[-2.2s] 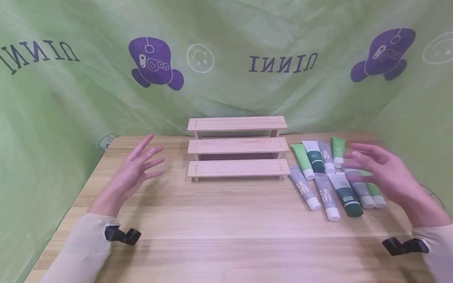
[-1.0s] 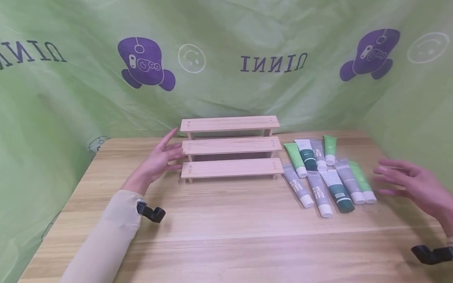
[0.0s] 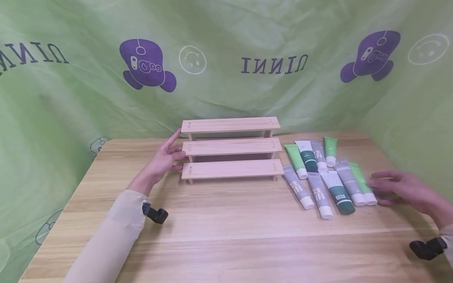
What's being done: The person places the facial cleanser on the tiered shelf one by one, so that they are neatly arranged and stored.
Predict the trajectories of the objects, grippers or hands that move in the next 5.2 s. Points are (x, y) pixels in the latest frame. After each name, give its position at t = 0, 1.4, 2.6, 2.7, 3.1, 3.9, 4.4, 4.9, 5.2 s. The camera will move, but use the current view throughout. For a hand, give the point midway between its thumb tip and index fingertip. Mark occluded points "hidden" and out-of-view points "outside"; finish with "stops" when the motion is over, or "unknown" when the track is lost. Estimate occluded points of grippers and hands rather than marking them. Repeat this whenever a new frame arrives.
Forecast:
light green cleanser tube: (363, 184) (362, 183) (368, 183) (369, 181) (365, 175) (329, 162) (293, 155) (262, 146) (249, 137)
right hand: (376, 180) (367, 184) (377, 183) (378, 183) (375, 177) (334, 164) (297, 158) (265, 148) (251, 140)

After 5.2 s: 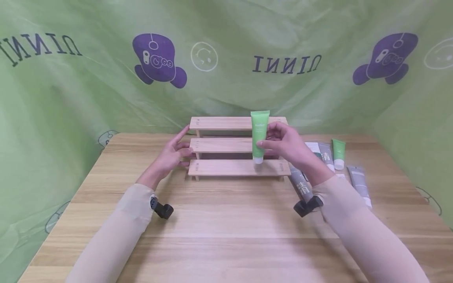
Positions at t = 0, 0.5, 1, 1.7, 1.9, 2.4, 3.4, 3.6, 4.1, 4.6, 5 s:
light green cleanser tube: (259, 137) (243, 121) (228, 108) (210, 99) (209, 98) (206, 100) stops
right hand: (261, 139) (244, 123) (229, 110) (211, 100) (209, 99) (207, 101) (216, 106) (224, 110) (247, 123) (293, 141) (326, 158)

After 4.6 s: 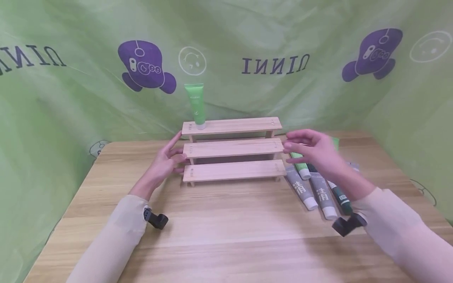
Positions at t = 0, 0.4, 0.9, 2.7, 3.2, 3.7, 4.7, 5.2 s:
grey cleanser tube: (355, 167) (355, 167) (355, 167) (355, 167) (354, 182) (353, 183) (358, 184) (361, 180)
right hand: (285, 142) (319, 156) (349, 168) (362, 179) (360, 178) (359, 180) (362, 180) (368, 175)

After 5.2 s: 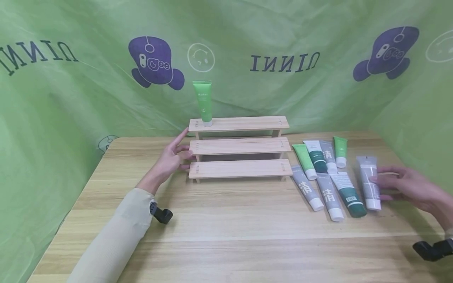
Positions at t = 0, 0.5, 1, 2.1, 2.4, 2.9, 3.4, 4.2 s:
grey cleanser tube: (369, 182) (361, 176) (335, 167) (273, 129) (261, 117) (244, 104) (237, 102) (232, 101)
right hand: (377, 178) (368, 173) (343, 160) (278, 122) (266, 111) (248, 98) (241, 95) (236, 96)

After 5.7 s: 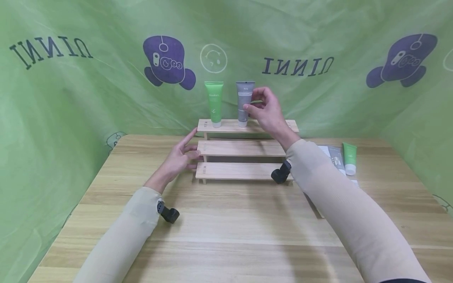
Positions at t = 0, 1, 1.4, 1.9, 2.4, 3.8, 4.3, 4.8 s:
right hand: (248, 100) (269, 111) (284, 124) (308, 145) (337, 163) (377, 196) unknown

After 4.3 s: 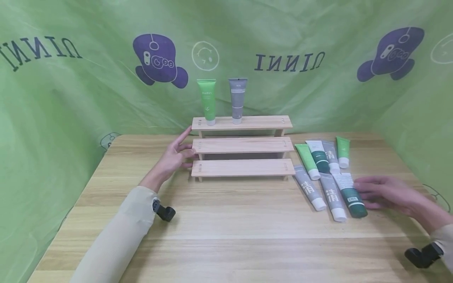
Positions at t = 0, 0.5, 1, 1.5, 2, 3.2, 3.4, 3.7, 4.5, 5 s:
dark green and white cleanser tube: (350, 194) (350, 194) (350, 195) (350, 195) (349, 195) (355, 200) (355, 201) (351, 195) (335, 181) (325, 169)

